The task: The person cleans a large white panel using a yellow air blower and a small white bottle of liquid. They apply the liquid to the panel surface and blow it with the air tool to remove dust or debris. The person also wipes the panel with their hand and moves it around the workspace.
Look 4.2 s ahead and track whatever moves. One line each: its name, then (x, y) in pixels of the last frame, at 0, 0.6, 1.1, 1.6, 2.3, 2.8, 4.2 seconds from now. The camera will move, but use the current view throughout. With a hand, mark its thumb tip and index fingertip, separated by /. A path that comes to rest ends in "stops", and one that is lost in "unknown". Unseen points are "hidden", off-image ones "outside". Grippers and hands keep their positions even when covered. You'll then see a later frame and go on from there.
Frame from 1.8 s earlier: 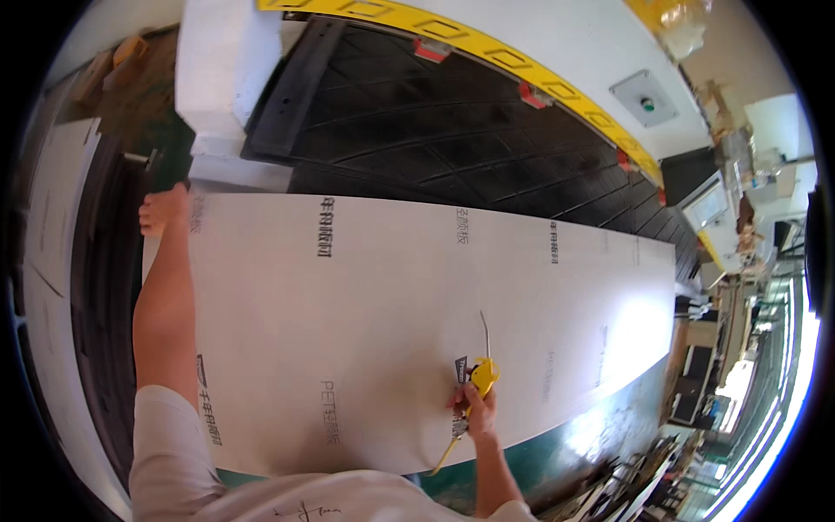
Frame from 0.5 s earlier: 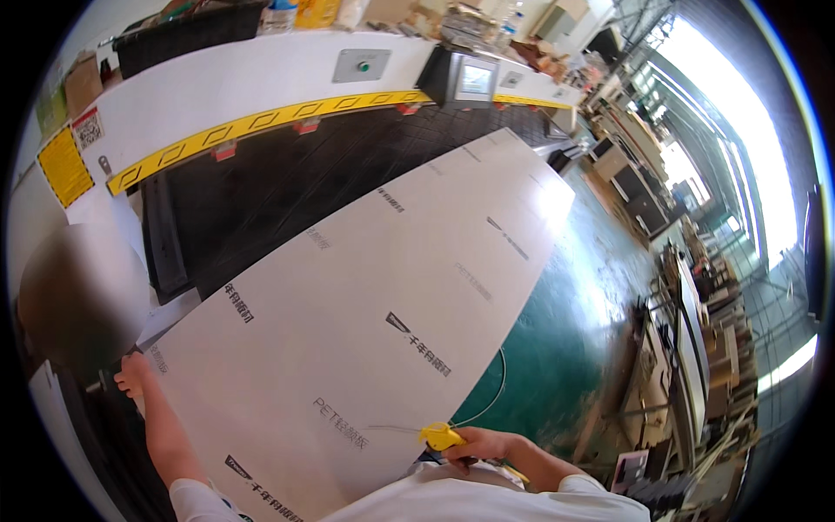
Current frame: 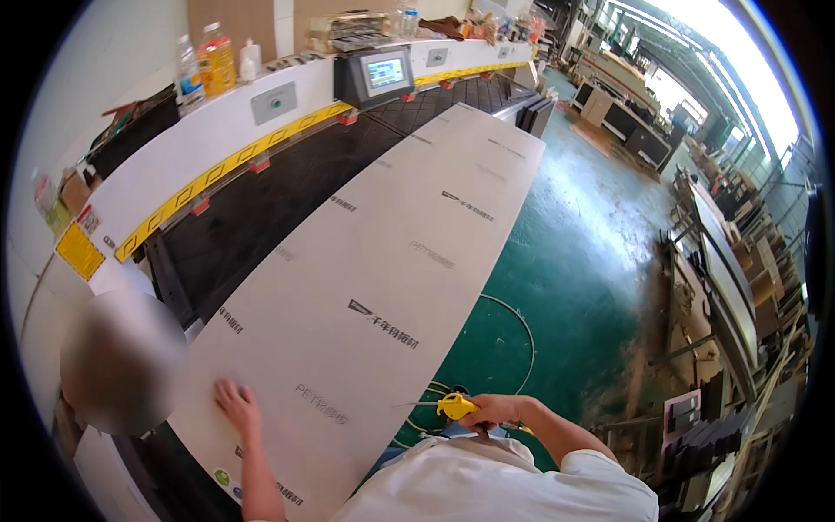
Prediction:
large white panel: (372, 281) (372, 281) (372, 281) (357, 272) (383, 255) (296, 186) (326, 198)
yellow air blow gun with hose: (457, 407) (558, 342) (548, 285) (517, 235) (548, 144) (478, 33) (439, 38)
left hand: (241, 390)/(225, 381) (449, 340)/(440, 317) (463, 296)/(456, 272) (452, 301)/(442, 281) (524, 236)/(508, 203) (431, 70)/(400, 59) (316, 296)/(311, 287)
right hand: (461, 422)/(462, 423) (563, 350)/(560, 350) (552, 290)/(548, 287) (517, 230)/(506, 222) (537, 146)/(534, 134) (471, 42)/(468, 33) (447, 43)/(447, 34)

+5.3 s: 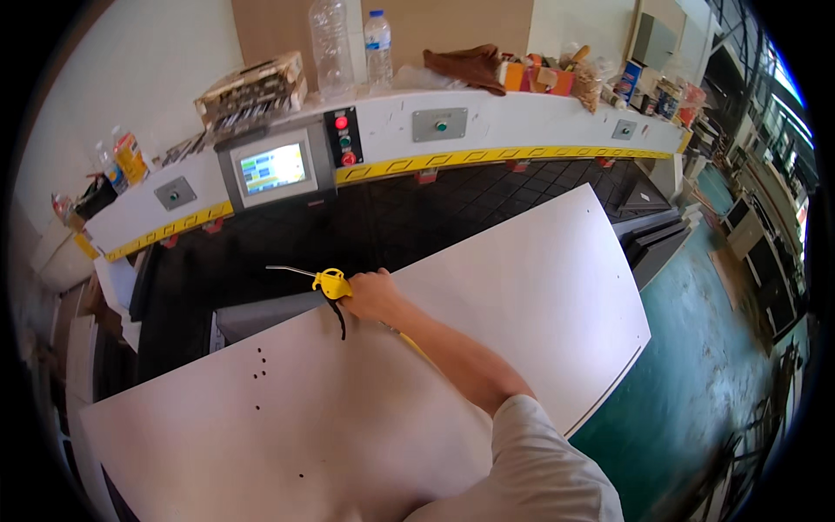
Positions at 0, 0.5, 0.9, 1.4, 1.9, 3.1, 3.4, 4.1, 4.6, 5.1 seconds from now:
large white panel: (391, 385) (378, 429) (355, 440) (337, 447) (370, 423) (392, 366) (396, 369) (432, 341) stops
yellow air blow gun with hose: (331, 283) (352, 318) (364, 315) (346, 338) (260, 365) (551, 336) (601, 371) (640, 392) (593, 309) (544, 289)
left hand: (277, 483)/(283, 479) outside outside outside outside (268, 485)/(282, 480) (260, 480)/(264, 481) (441, 417)/(436, 395) (507, 316)/(500, 295) (488, 276)/(469, 258)
right hand: (340, 303)/(356, 295) (357, 333)/(370, 326) (365, 326)/(377, 326) (348, 342)/(340, 350) (264, 371)/(272, 368) (555, 338)/(548, 346) (598, 377)/(593, 383) (636, 399)/(632, 403) (591, 316)/(587, 322) (547, 296)/(545, 302)

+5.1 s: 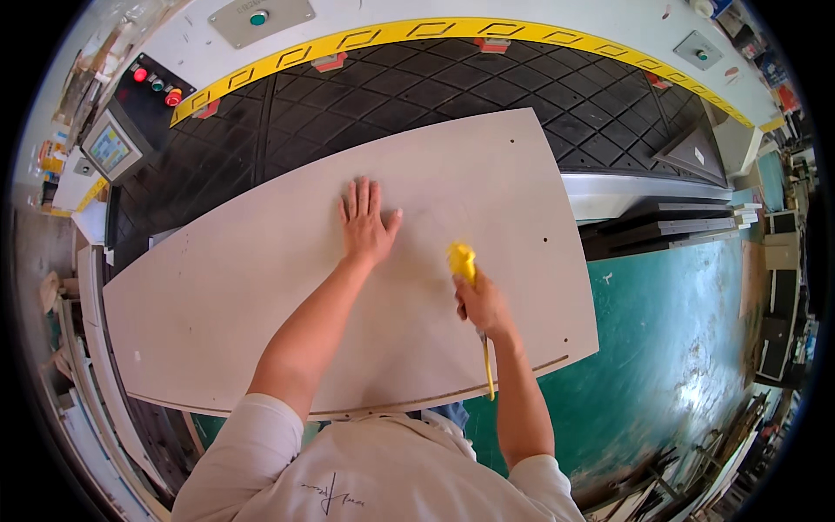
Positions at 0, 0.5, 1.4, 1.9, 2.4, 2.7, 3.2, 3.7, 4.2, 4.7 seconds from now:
yellow air blow gun with hose: (462, 261) (533, 292) (400, 360) (369, 360) (248, 396) (207, 383) (167, 377) (133, 375) (112, 326) (111, 302)
left hand: (396, 212)/(372, 182) (478, 287)/(490, 251) (237, 276)/(219, 273) (247, 383)/(229, 378) (192, 382)/(183, 377) (172, 381)/(165, 375) (149, 381)/(144, 379) (132, 380)/(126, 379) (121, 334)/(116, 334) (116, 284)/(111, 277)
right hand: (458, 276)/(459, 279) (526, 306)/(520, 306) (409, 370)/(411, 376) (377, 371)/(376, 374) (252, 405)/(260, 405) (209, 390)/(217, 391) (169, 384)/(174, 384) (134, 381)/(138, 381) (114, 336)/(118, 337) (113, 311)/(117, 313)

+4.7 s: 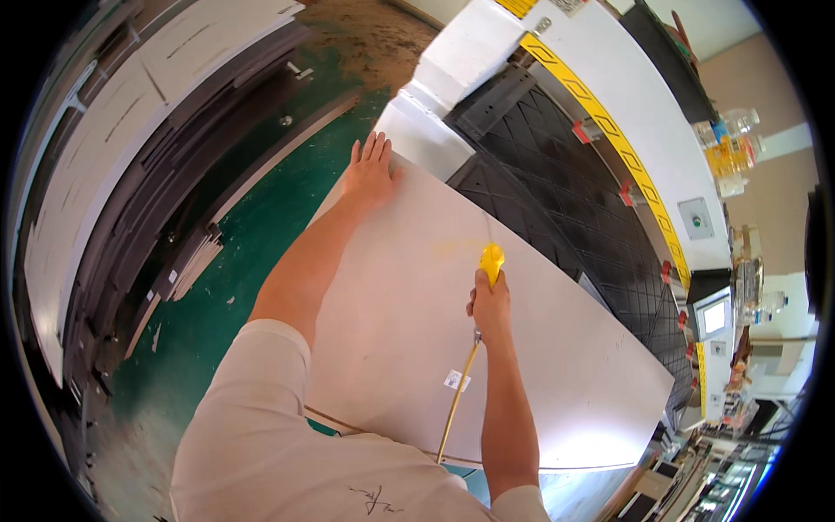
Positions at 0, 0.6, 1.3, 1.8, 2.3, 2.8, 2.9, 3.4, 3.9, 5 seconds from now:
yellow air blow gun with hose: (492, 261) (463, 421) (579, 431) (600, 377) (605, 455) (489, 449) (461, 429) (457, 417) (480, 381) (453, 368)
left hand: (399, 169)/(387, 140) (459, 253)/(467, 223) (520, 313)/(526, 285) (566, 301)/(569, 274) (555, 369)/(566, 349) (338, 327)/(320, 298) (281, 293)/(260, 269) (379, 389)/(386, 362) (347, 295)/(334, 261) (461, 389)/(447, 390)
right hand: (472, 273)/(470, 282) (470, 430)/(466, 431) (576, 432)/(567, 435) (598, 384)/(589, 388) (598, 457)/(592, 459) (492, 461)/(482, 458) (463, 445)/(456, 441) (454, 432)/(451, 429) (466, 395)/(463, 389) (717, 268)/(723, 263)

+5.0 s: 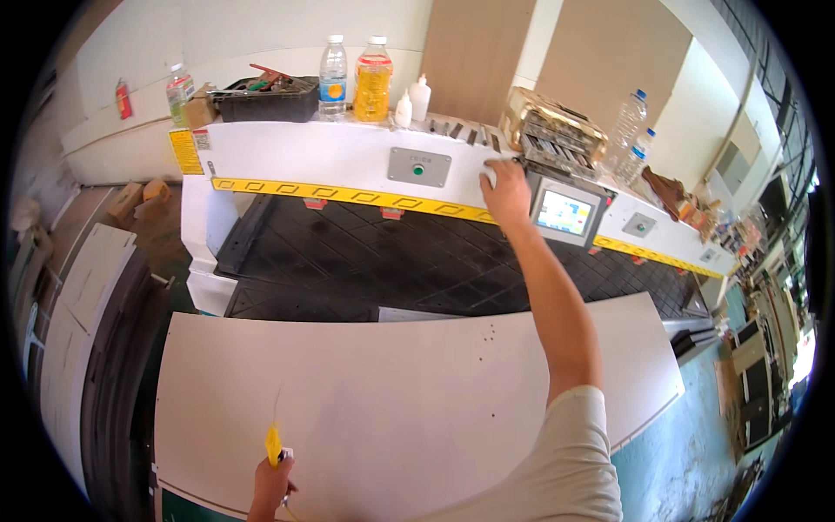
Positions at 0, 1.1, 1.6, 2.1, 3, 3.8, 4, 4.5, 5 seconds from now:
yellow air blow gun with hose: (274, 444) (297, 472) (150, 505) (160, 509) outside outside outside outside outside
small metal scraper blade: hidden (525, 329) (491, 317) (244, 313) (181, 342) (181, 322) (172, 426) (163, 473) outside
left hand: (290, 459)/(289, 465) (305, 484)/(293, 472) (162, 518)/(155, 514) (172, 519)/(172, 520) outside outside outside outside outside
right hand: (483, 177)/(488, 165) (523, 324)/(524, 317) (490, 317)/(492, 318) (241, 314)/(244, 314) (185, 343)/(184, 344) (182, 323)/(183, 321) (174, 429)/(177, 430) (162, 470)/(161, 470) (304, 512)/(299, 519)

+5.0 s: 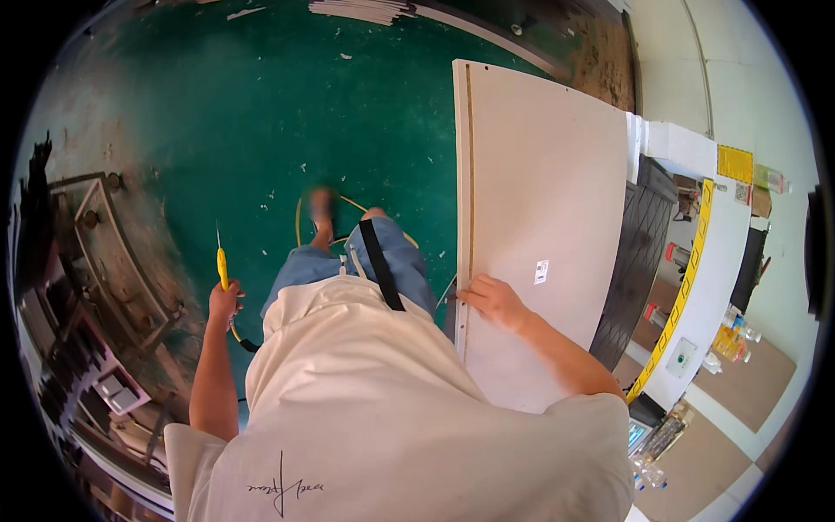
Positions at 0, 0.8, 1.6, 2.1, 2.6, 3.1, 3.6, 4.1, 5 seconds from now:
yellow air blow gun with hose: (223, 266) (260, 378) (305, 452) (323, 468) (343, 477) (425, 489) (428, 493) (431, 487) (406, 480)
small metal scraper blade: (447, 291) (445, 351) (438, 454) (433, 485) (433, 506) (481, 481) (521, 463) (469, 486) (525, 453)
left hand: (236, 283)/(238, 284) (279, 388)/(279, 383) (319, 456)/(318, 452) (334, 470)/(333, 467) (351, 480)/(350, 477) (431, 490)/(427, 485) (432, 491)/(427, 491) (434, 489)/(429, 486) (405, 481)/(404, 477)
right hand: (473, 294)/(462, 288) (458, 352)/(456, 351) (449, 453)/(446, 455) (443, 485)/(438, 485) (438, 505)/(437, 506) (478, 483)/(479, 483) (521, 464)/(522, 464) (467, 489)/(468, 489) (519, 452)/(522, 451)

